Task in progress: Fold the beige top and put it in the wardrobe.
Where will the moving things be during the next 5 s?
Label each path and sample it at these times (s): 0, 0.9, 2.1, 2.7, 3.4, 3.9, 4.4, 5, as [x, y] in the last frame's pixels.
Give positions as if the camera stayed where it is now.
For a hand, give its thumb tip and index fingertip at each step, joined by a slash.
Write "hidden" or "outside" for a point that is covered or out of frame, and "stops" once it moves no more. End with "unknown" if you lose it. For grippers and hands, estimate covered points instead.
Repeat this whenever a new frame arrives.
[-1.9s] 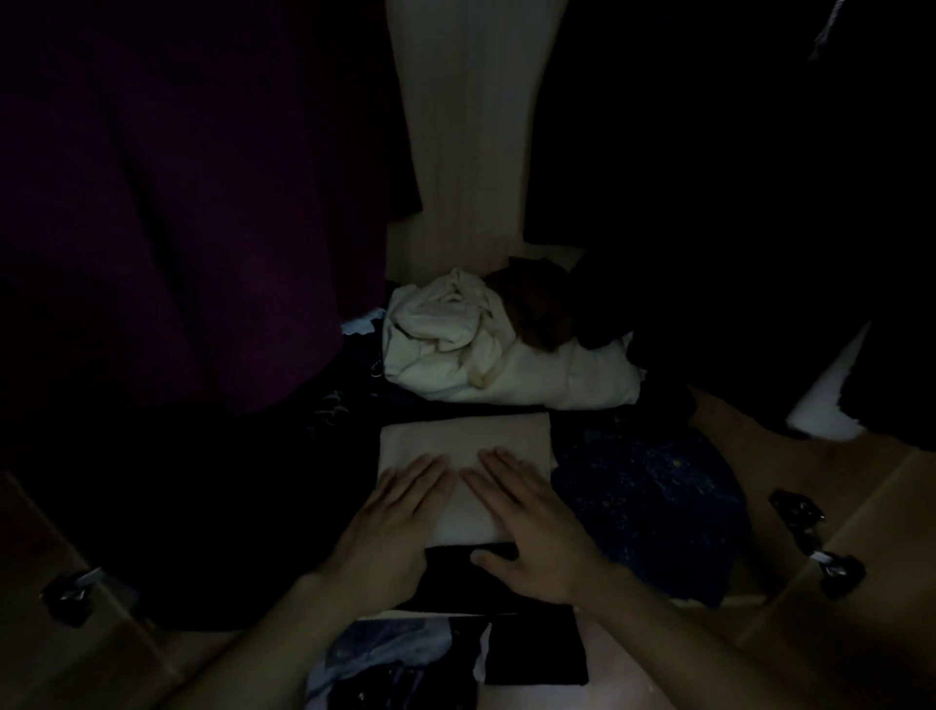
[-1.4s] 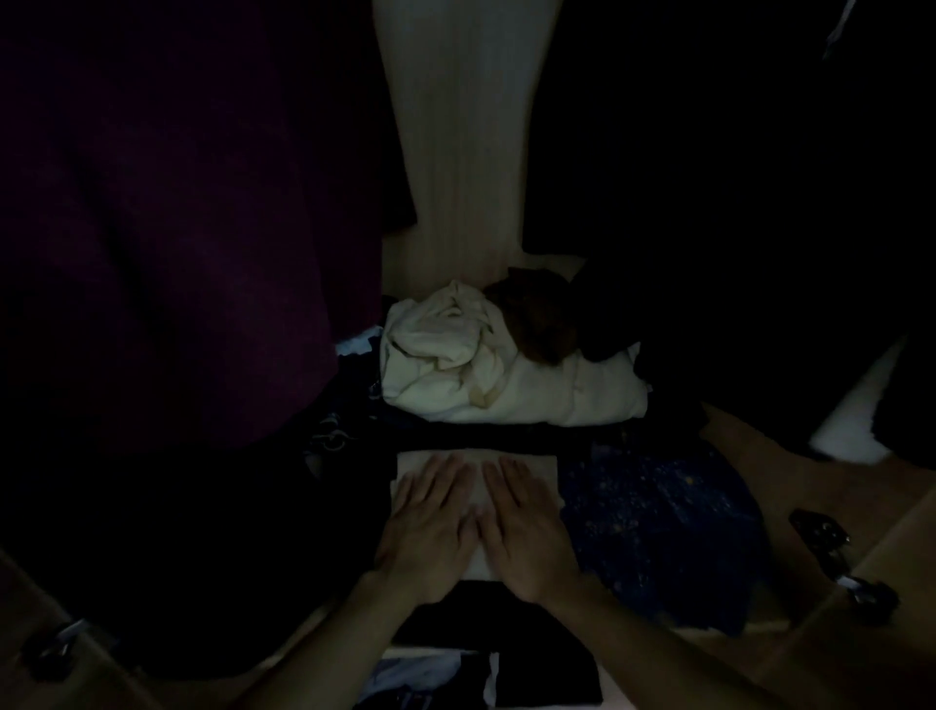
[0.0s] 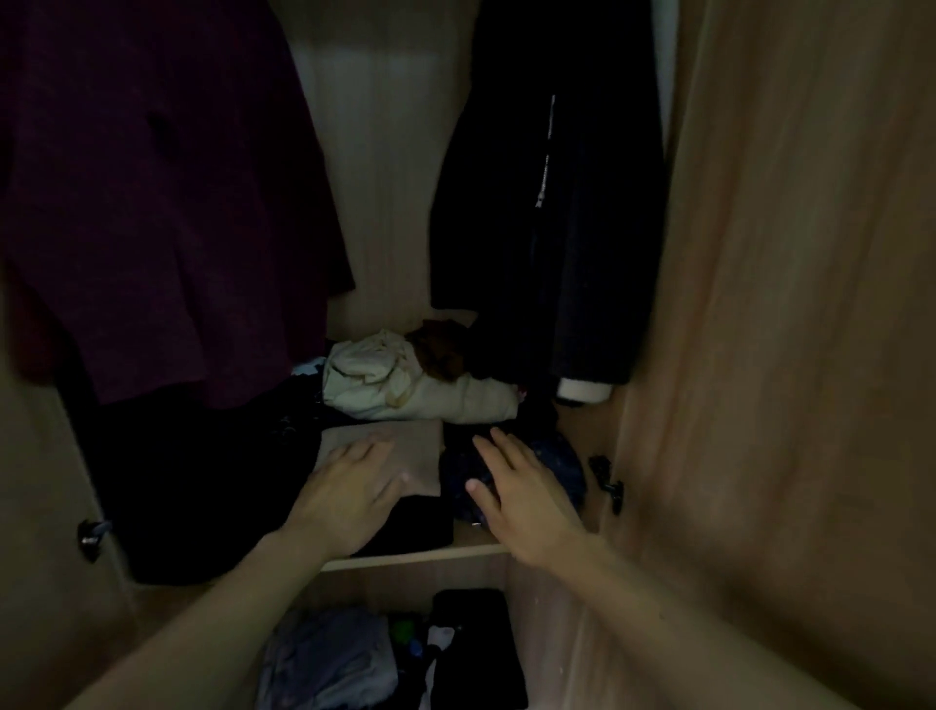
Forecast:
wooden wardrobe door: [797, 329] [797, 329] [781, 319] [763, 328] [714, 342] [666, 346] [634, 331] [577, 335]
left hand: [409, 472]/[393, 433] [522, 574]/[496, 482] [769, 575]/[715, 470] [791, 598]/[702, 482] [767, 634]/[702, 519] [736, 706]/[718, 568] [614, 657]/[589, 524] [463, 570]/[443, 466]
right hand: [473, 477]/[477, 433] [654, 578]/[642, 494] outside outside [900, 511]/outside [756, 499]/[872, 289] [592, 453]/[710, 266] [446, 388]/[533, 276]

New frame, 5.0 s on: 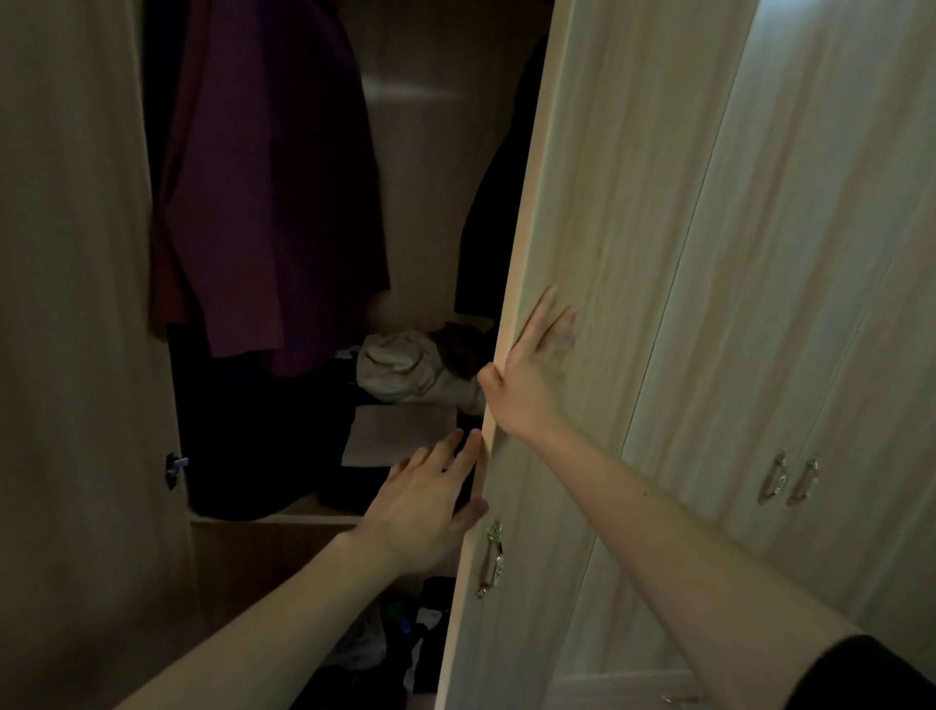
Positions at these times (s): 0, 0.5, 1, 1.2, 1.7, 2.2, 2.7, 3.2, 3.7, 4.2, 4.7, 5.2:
wooden wardrobe door: [584, 344] [555, 342] [553, 341] [557, 341] [556, 332] [548, 339] [551, 343] [547, 335] stops
wooden wardrobe door: [80, 359] [80, 359] [80, 359] [80, 359] [80, 359] [80, 359] [80, 359] [80, 359] [80, 359] [80, 359] [80, 359] [3, 269]
left hand: [489, 494]/[479, 423] [457, 462]/[448, 399] [430, 433]/[426, 389] [407, 424]/[400, 383] [401, 402]/[390, 373] [390, 391]/[379, 369] [402, 399]/[393, 368] [382, 435]/[377, 403] [341, 467]/[326, 423] [195, 514]/[155, 448] outside outside
right hand: [487, 368]/[558, 293] [446, 345]/[510, 289] [427, 341]/[486, 284] [422, 338]/[478, 282] [421, 330]/[461, 285] [420, 328]/[454, 288] [429, 332]/[454, 290] [413, 359]/[432, 326] [384, 411]/[397, 365] [270, 452]/[285, 390] outside/[22, 348] outside

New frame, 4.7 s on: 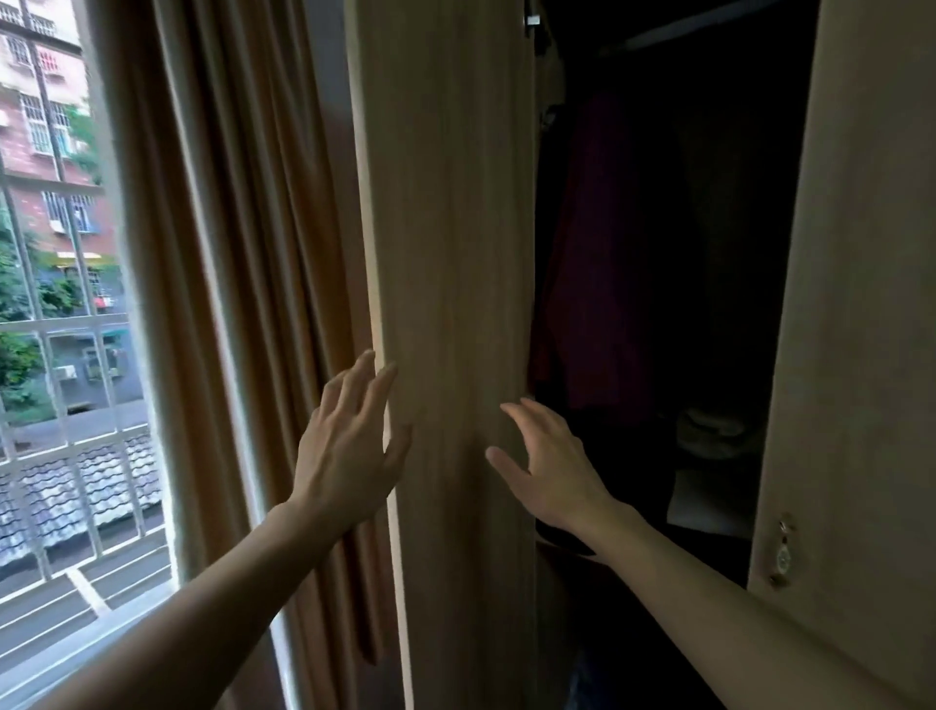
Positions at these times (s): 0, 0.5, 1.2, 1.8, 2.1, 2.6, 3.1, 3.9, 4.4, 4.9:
wooden wardrobe door: [453, 351] [445, 349] [458, 378] [494, 384] [530, 384] [596, 389] [628, 379] [627, 361] [625, 354] [624, 344]
left hand: [410, 419]/[390, 366] [405, 391]/[387, 334] [415, 389]/[387, 321] [476, 398]/[450, 322] [550, 402]/[524, 323] [669, 396]/[639, 321] [739, 390]/[716, 319] [765, 394]/[744, 330] [765, 382]/[750, 326] [763, 373]/[755, 325]
right hand: [489, 444]/[505, 397] [471, 435]/[489, 391] [430, 483]/[441, 431] [473, 502]/[480, 444] [536, 505]/[539, 449] [640, 526]/[653, 450] [697, 503]/[720, 439] [735, 472]/[765, 419] [763, 466]/[787, 416] [761, 408]/[821, 340]

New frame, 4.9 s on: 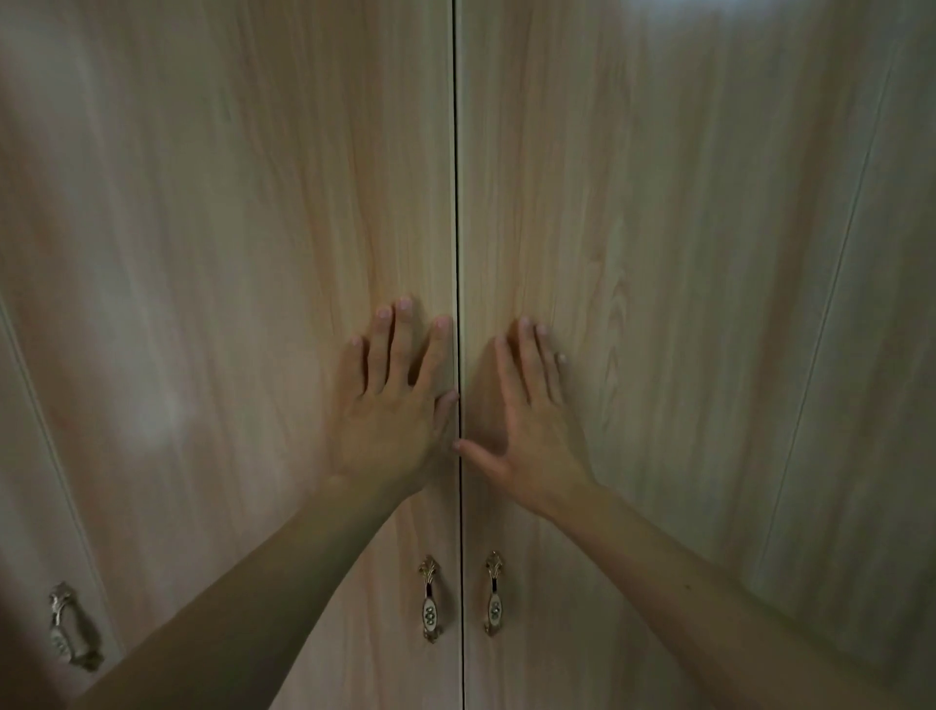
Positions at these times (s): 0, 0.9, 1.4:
left hand: [450, 387]/[431, 319] [452, 390]/[433, 324] [423, 487]/[411, 408]
right hand: [452, 440]/[507, 335] [446, 440]/[498, 341] [486, 495]/[499, 413]

